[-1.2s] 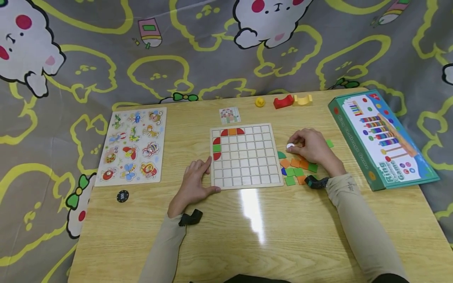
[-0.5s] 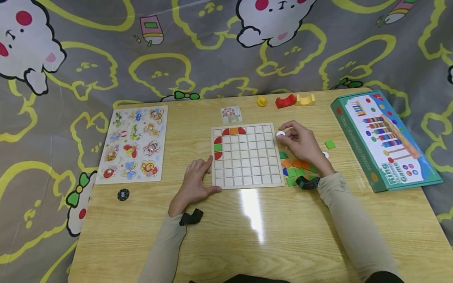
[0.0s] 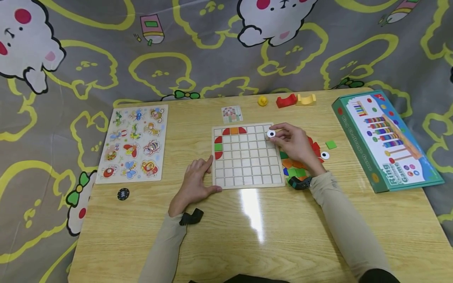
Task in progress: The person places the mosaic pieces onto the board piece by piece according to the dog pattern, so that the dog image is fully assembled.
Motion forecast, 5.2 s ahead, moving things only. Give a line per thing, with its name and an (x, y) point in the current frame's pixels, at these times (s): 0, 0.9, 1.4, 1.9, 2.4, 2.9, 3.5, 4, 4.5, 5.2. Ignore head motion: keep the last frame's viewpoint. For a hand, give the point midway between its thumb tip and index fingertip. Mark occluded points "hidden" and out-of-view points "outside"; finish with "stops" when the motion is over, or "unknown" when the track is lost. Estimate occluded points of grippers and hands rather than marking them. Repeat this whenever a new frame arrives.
white round eye piece: (271, 134) (250, 134) (232, 136) (226, 138) stops
right hand: (276, 135) (256, 135) (239, 136) (233, 139) (233, 138) (233, 138) (266, 133) (280, 138) (233, 140) (232, 140)

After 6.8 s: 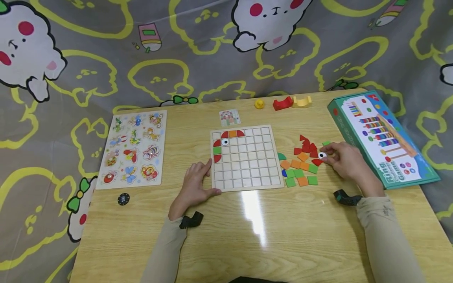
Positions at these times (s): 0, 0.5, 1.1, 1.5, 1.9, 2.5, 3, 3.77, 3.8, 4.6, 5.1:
white round eye piece: (322, 155) (323, 156) (300, 134) (276, 131) (253, 132) (241, 139) stops
right hand: (327, 154) (329, 155) (306, 133) (283, 131) (260, 129) (249, 136) (249, 139) (251, 139) (252, 138) (308, 136) (305, 137)

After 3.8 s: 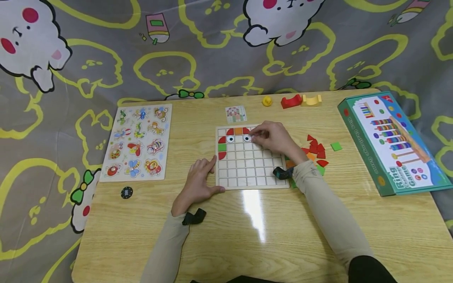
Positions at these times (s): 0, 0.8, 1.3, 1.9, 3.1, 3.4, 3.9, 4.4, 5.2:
red triangle piece: (310, 138) (311, 137) (309, 136) (298, 131) (240, 136) stops
right hand: (259, 137) (316, 136) (313, 137) (304, 131) (245, 136) (244, 138) (244, 139) (245, 140) (294, 134)

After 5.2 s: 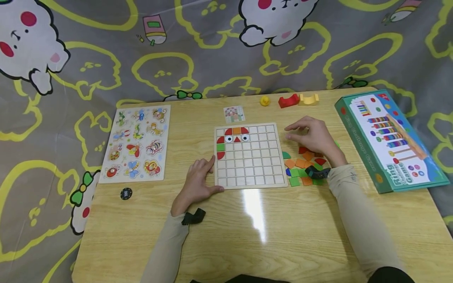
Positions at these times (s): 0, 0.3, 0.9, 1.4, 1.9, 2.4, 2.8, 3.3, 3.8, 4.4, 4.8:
red quarter-circle piece: (309, 141) (309, 141) (311, 141) (310, 140) (306, 132) (272, 138) (252, 138) (247, 143) stops
right hand: (292, 133) (309, 140) (313, 142) (315, 140) (310, 132) (278, 139) (259, 136) (254, 143) (252, 146) (270, 141) (304, 143)

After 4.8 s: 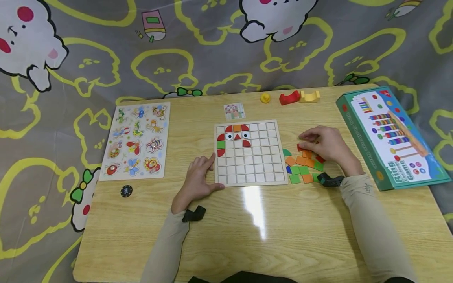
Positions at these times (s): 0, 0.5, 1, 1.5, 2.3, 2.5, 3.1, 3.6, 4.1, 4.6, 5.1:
red quarter-circle piece: (300, 147) (300, 146) (282, 135) (258, 140) (247, 150) stops
red quarter-circle piece: (308, 147) (308, 147) (308, 147) (308, 147) (308, 147) (308, 147) (308, 147) (308, 146) (308, 146) (308, 144) (304, 132)
right hand: (305, 141) (306, 146) (291, 136) (267, 138) (256, 148) (255, 149) (254, 150) (295, 142) (314, 145) (313, 144) (305, 133)

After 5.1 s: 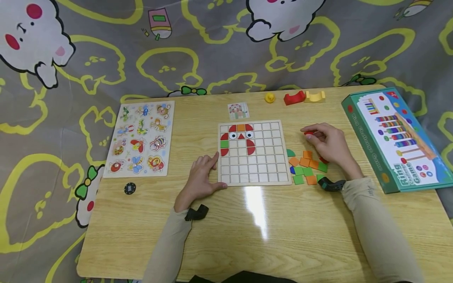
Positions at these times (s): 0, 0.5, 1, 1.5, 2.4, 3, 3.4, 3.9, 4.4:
red quarter-circle piece: (309, 133) (291, 134) (274, 136) (253, 134) (233, 143) stops
right hand: (310, 133) (297, 134) (280, 130) (260, 132) (240, 143) (240, 143) (242, 142) (303, 135) (327, 146)

